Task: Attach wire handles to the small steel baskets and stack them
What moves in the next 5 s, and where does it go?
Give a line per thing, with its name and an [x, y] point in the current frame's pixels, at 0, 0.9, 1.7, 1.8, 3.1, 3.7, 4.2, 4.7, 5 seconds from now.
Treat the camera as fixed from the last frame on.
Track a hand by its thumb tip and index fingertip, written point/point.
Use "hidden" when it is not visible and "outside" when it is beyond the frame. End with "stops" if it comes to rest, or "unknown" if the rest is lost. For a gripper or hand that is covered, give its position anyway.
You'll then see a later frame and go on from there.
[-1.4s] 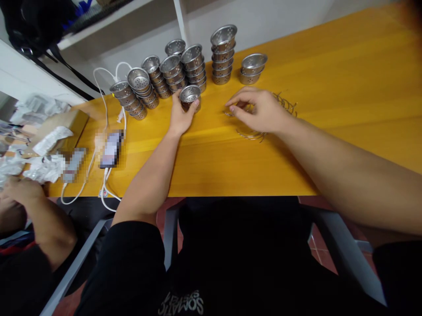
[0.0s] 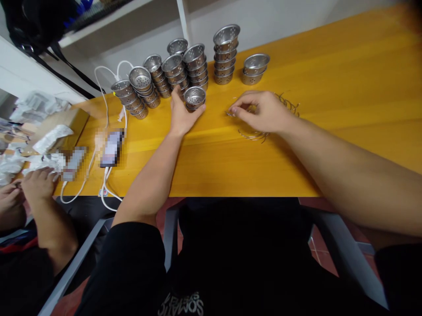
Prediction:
small perforated steel basket: [256, 63] [254, 64] [256, 48] [232, 98] [221, 109] [216, 112] [223, 115] stops
curved wire handle: hidden hidden hidden hidden hidden [248, 89] [234, 104] [230, 106] [229, 106]
left hand: [204, 107]/[182, 83] [225, 119]/[224, 121] [221, 119]/[221, 100] [224, 117]/[220, 95] [224, 127]/[216, 102] [226, 128]/[216, 103] [235, 133]/[225, 102] stops
right hand: [225, 114]/[230, 116] [249, 77]/[251, 72] [226, 64]/[237, 64] [219, 115]/[229, 89] [259, 102]/[254, 102] [251, 92]/[245, 91] [220, 107]/[233, 109] [220, 107]/[231, 109] [220, 108]/[229, 110]

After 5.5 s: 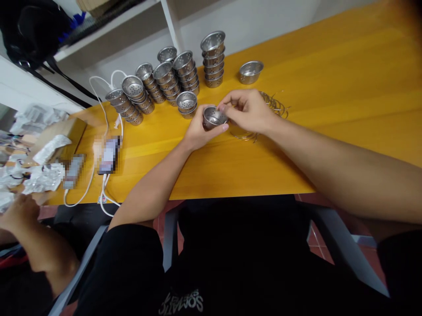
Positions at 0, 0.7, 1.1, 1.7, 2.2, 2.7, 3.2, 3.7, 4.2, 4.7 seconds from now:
small perforated steel basket: [214, 118] [212, 116] [211, 114] [210, 113] [178, 92] [184, 95] stops
small perforated steel basket: [251, 72] [251, 72] [251, 72] [251, 72] [251, 72] [251, 72] [251, 72] [251, 72] [252, 70] [224, 90]
left hand: [224, 130]/[215, 109] [222, 129]/[216, 108] [221, 126]/[212, 104] [219, 125]/[211, 99] [189, 102]/[169, 82] [193, 105]/[179, 90] [194, 107]/[176, 89] [205, 112]/[194, 88] [219, 123]/[220, 117] [217, 122]/[206, 92]
right hand: [208, 108]/[216, 112] [209, 123]/[223, 117] [214, 111]/[217, 107] [216, 125]/[208, 121] [218, 110]/[217, 101] [217, 113]/[217, 110] [217, 115]/[219, 112] [229, 99]/[229, 90] [252, 91]/[248, 77] [231, 101]/[227, 101]

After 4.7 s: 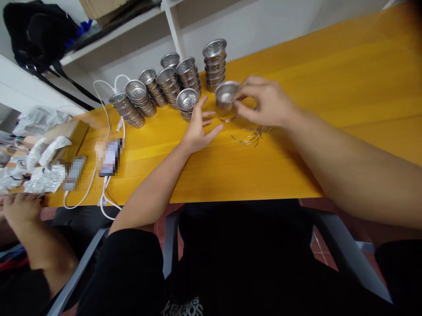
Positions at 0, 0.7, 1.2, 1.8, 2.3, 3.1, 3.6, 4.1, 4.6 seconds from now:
small perforated steel basket: [227, 95] [215, 118] [216, 119] [216, 119] [225, 130] [216, 120] [212, 120] stops
curved wire handle: hidden hidden hidden [256, 87] [230, 97] [237, 88] [231, 100] [230, 101] [228, 99]
left hand: [219, 126]/[208, 97] [220, 132]/[211, 105] [220, 133]/[212, 106] [221, 134]/[212, 107] [228, 150]/[227, 120] [221, 136]/[214, 108] [222, 137]/[211, 110] [224, 135]/[212, 109] [221, 132]/[211, 106]
right hand: [232, 106]/[229, 105] [255, 110]/[267, 106] unknown

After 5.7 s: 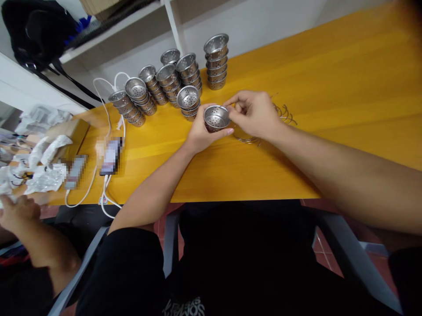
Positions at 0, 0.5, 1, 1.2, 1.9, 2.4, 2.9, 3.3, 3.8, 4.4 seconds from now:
small perforated steel basket: [216, 118] [217, 118] [213, 119] [216, 120] [216, 119] [213, 117] [206, 108] [177, 88] [183, 92] [186, 91]
curved wire handle: [223, 107] [223, 107] [219, 113] [221, 115] [220, 116] [219, 113] hidden hidden hidden hidden
left hand: [231, 131]/[217, 104] [233, 132]/[217, 107] [224, 126]/[220, 112] [226, 133]/[221, 109] [228, 131]/[220, 110] [224, 129]/[215, 104] [218, 119]/[200, 93] [186, 97]/[167, 82] [190, 101]/[179, 87] [201, 110]/[181, 94]
right hand: [216, 113]/[223, 112] [218, 114]/[222, 112] [214, 120]/[221, 116] [216, 123]/[226, 116] [213, 126]/[225, 117] [224, 119]/[219, 122] [231, 105]/[220, 93] [226, 107]/[223, 104] [222, 112]/[222, 109] [220, 115]/[222, 112]

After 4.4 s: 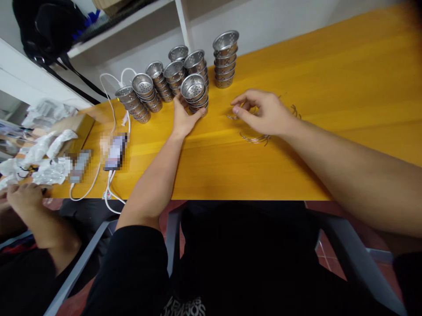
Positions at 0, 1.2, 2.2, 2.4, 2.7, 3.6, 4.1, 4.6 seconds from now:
short stack of steel baskets: [198, 105] [209, 104] stops
small perforated steel basket: [196, 98] [210, 94] stops
small perforated steel basket: [193, 88] [213, 79] stops
small perforated steel basket: [125, 94] [125, 94] [125, 95] [125, 96] [126, 98] [120, 85] [178, 96] [183, 102]
small perforated steel basket: [128, 101] [128, 101] [129, 103] [129, 104] [132, 107] [127, 98] [179, 106] [185, 111]
left hand: [207, 108]/[186, 92] [181, 95]/[169, 91] unknown
right hand: [227, 113]/[229, 110] [226, 118]/[229, 114] [227, 117]/[229, 115] [227, 118]/[229, 116] [226, 118]/[229, 117] [227, 120]/[228, 119] [228, 119]/[230, 120] [242, 101]/[241, 106]

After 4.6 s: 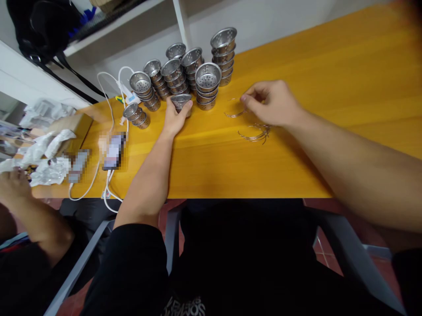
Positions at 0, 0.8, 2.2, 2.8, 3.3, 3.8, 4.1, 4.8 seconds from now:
small perforated steel basket: [181, 101] [178, 103] [229, 122] [232, 130] [220, 115] [216, 117] [212, 114] [219, 114]
curved wire handle: hidden [244, 103] [232, 93] [226, 105] [248, 75] [238, 87] [237, 90] [227, 102]
left hand: [191, 101]/[179, 98] [191, 106]/[174, 100] [232, 145]/[233, 112] [232, 153]/[236, 122] [223, 132]/[224, 101] [224, 135]/[221, 106] [226, 128]/[219, 99] [229, 129]/[223, 100]
right hand: [240, 100]/[239, 105] [251, 116]/[249, 117] [230, 99]/[233, 94] [221, 112]/[227, 112] [237, 84]/[248, 84] [232, 91]/[239, 92] [228, 98]/[237, 97] [219, 108]/[229, 108]

